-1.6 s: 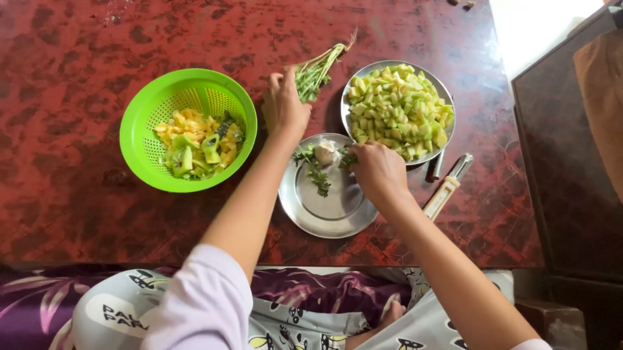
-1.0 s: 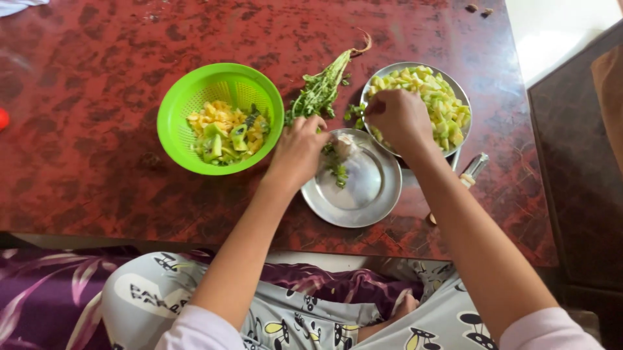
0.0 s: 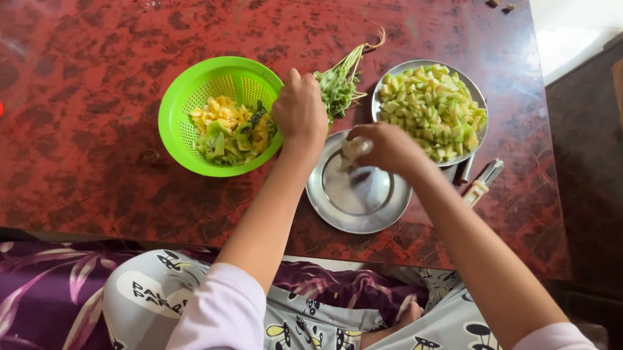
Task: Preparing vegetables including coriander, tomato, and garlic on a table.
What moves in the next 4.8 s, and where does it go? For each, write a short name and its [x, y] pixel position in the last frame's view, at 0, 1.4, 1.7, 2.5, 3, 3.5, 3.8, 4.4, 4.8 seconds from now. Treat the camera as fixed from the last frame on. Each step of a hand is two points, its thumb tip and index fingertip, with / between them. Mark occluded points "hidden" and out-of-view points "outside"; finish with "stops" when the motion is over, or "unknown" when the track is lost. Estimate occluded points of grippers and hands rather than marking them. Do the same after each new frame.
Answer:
red tomato: [1, 109] hidden hidden outside [54, 162] [295, 163] [410, 155] [416, 179] [415, 180]
garlic bulb: [356, 149] [421, 117] stops
left hand: [306, 85]/[307, 89] [129, 143]/[128, 143] [36, 158]/[22, 140] outside [68, 157]/[53, 154] [321, 161]/[296, 170] [426, 165]/[407, 150] [410, 200]/[412, 159] [414, 196]/[398, 162]
right hand: [356, 164]/[347, 136] [137, 141]/[149, 137] [38, 151]/[30, 137] outside [74, 169]/[53, 154] [321, 190]/[304, 153] [428, 180]/[415, 145] [504, 178]/[507, 168] [496, 172]/[526, 169]

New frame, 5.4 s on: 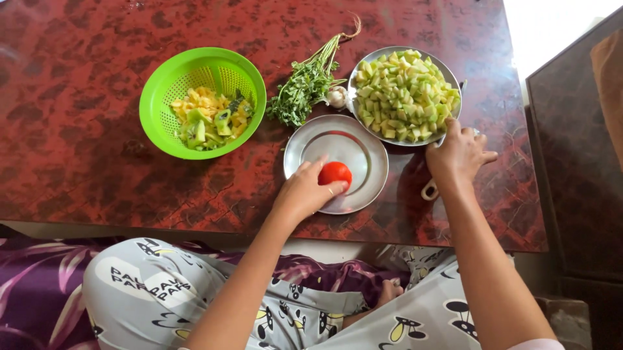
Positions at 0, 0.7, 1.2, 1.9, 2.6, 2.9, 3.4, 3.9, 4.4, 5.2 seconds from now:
red tomato: [335, 177] [330, 181] [326, 178] [325, 166] [326, 171] [313, 172] [311, 166] [296, 163] [319, 175] [312, 163]
small kitchen knife: [448, 128] [437, 126] [320, 154] [317, 150] [316, 161] [308, 165] [307, 149] [323, 168] [312, 166] [319, 158]
left hand: [343, 186]/[325, 155] [322, 179]/[318, 163] [317, 172]/[315, 173] [290, 153]/[277, 120] [312, 177]/[302, 140] [299, 172]/[292, 149] [307, 166]/[287, 139] [289, 161]/[289, 136] [331, 195]/[306, 130] [328, 178]/[291, 119]
right hand: [434, 149]/[449, 121] [445, 136]/[435, 140] [321, 195]/[337, 162] [331, 165]/[342, 157] [341, 159]/[346, 171] [322, 198]/[333, 167] [324, 173]/[330, 160] [352, 174]/[353, 171] [324, 198]/[346, 169] [344, 178]/[352, 167]

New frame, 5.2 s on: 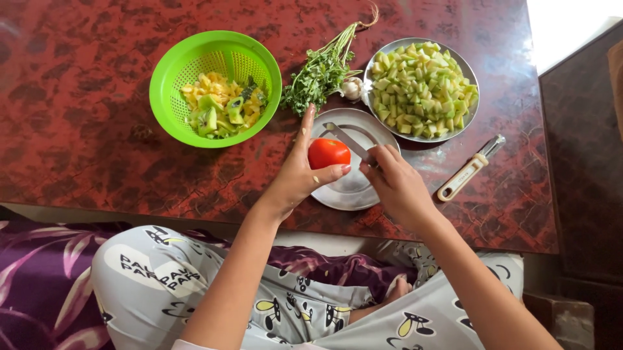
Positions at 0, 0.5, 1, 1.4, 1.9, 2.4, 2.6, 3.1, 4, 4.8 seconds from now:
red tomato: [329, 155] [340, 158] [340, 141] [348, 141] [344, 141] [329, 157] [324, 162] [310, 165] hidden [318, 166]
small kitchen knife: [362, 154] [354, 146] [322, 130] [334, 126] [343, 134] [367, 171] [370, 177] [326, 160] [285, 120] [380, 164]
left hand: [346, 171]/[309, 108] [359, 170]/[320, 115] [361, 138]/[302, 118] [325, 135]/[333, 135] [337, 148]/[308, 118] [336, 167]/[320, 118] [329, 169]/[316, 122] [206, 120]/[148, 133] [222, 153]/[194, 138] [330, 182]/[304, 139]
right hand: [361, 171]/[369, 161] [339, 179]/[366, 157] [346, 171]/[351, 163] [351, 154]/[357, 187] [357, 147]/[360, 186] [373, 145]/[371, 183] [372, 141]/[367, 180] [322, 128]/[317, 163] [262, 120]/[264, 130] [362, 180]/[385, 166]

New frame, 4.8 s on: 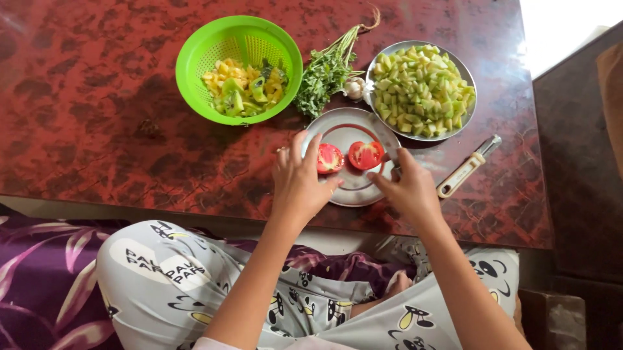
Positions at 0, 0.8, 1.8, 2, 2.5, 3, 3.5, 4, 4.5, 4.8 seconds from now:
red tomato: [328, 158] [342, 155] [342, 139] [341, 138] [339, 137] [333, 144] [318, 160] [324, 150] [349, 153] [351, 154]
small kitchen knife: [387, 158] [354, 148] [350, 132] [364, 166] [360, 162] [309, 83] [234, 41] [333, 93] [362, 131] [360, 131]
left hand: [339, 175]/[316, 132] [365, 177]/[341, 144] [344, 138]/[342, 126] [341, 136]/[341, 121] [339, 133]/[339, 119] [335, 142]/[332, 127] [316, 140]/[323, 139] [316, 123]/[326, 129] [340, 127]/[356, 138] [346, 135]/[360, 139]
right hand: [371, 174]/[392, 161] [339, 175]/[368, 163] [361, 139]/[356, 169] [361, 139]/[369, 177] [363, 143]/[367, 179] [319, 92]/[332, 115] [229, 71]/[249, 39] [317, 126]/[338, 112] [340, 180]/[373, 147] [343, 178]/[373, 146]

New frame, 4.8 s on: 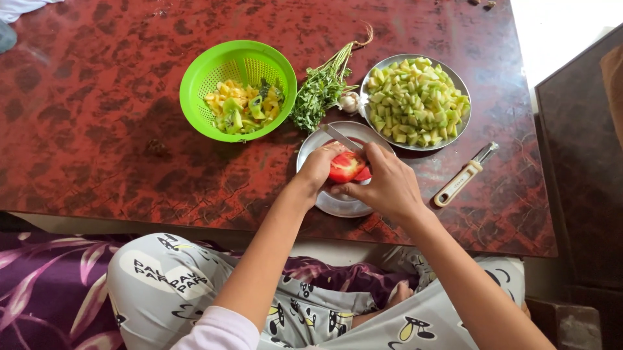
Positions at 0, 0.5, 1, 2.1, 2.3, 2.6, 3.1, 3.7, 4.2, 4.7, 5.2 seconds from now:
red tomato: [346, 166] [346, 156] [345, 147] [330, 156] [331, 157] [329, 153] [329, 154] [329, 150] [333, 157] stops
small kitchen knife: [350, 144] [337, 142] [340, 141] [341, 147] [340, 150] [343, 142] [339, 145] [342, 136] [335, 149] [337, 137] [340, 136]
left hand: [340, 148]/[354, 151] [335, 143]/[348, 145] [331, 148]/[340, 140] [323, 156]/[322, 146] [324, 159]/[324, 152] [319, 156]/[318, 146] [322, 154]/[324, 148] [314, 150]/[313, 142] [325, 157]/[331, 152] [324, 155]/[327, 150] [321, 152]/[325, 145]
right hand: [335, 190]/[364, 158] [345, 175]/[365, 173] [351, 157]/[349, 186] [334, 166]/[359, 179] [334, 166]/[357, 173] [335, 162]/[362, 179] [340, 160]/[370, 187] [344, 152]/[350, 173] [341, 159]/[364, 188] [332, 164]/[358, 169] [336, 161]/[352, 170]

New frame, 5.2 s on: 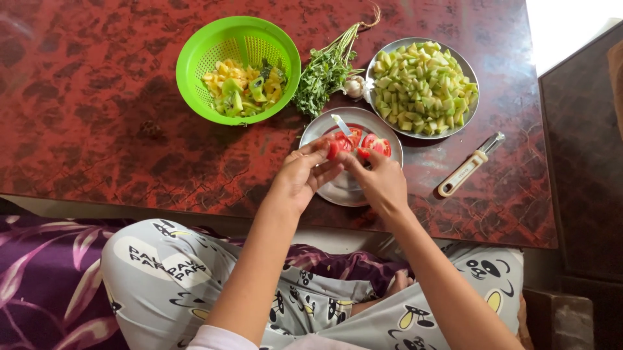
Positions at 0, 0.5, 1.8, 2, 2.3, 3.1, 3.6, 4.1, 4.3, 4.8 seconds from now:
small kitchen knife: [345, 129] [333, 137] [329, 133] [325, 133] [325, 147] [359, 150] [340, 134] stops
left hand: [324, 145]/[328, 138] [327, 150]/[338, 146] [325, 137]/[342, 143] [316, 133]/[341, 129] [301, 137]/[338, 139] [334, 150]/[343, 147] [344, 147]/[351, 148] [341, 148]/[350, 140] stops
right hand: [340, 156]/[356, 165] [340, 160]/[348, 166] [344, 151]/[345, 177] [331, 156]/[334, 163] [342, 152]/[338, 175] [366, 144]/[366, 178] [347, 147]/[343, 161] [346, 144]/[351, 165] [350, 144]/[349, 163] [352, 145]/[349, 159]

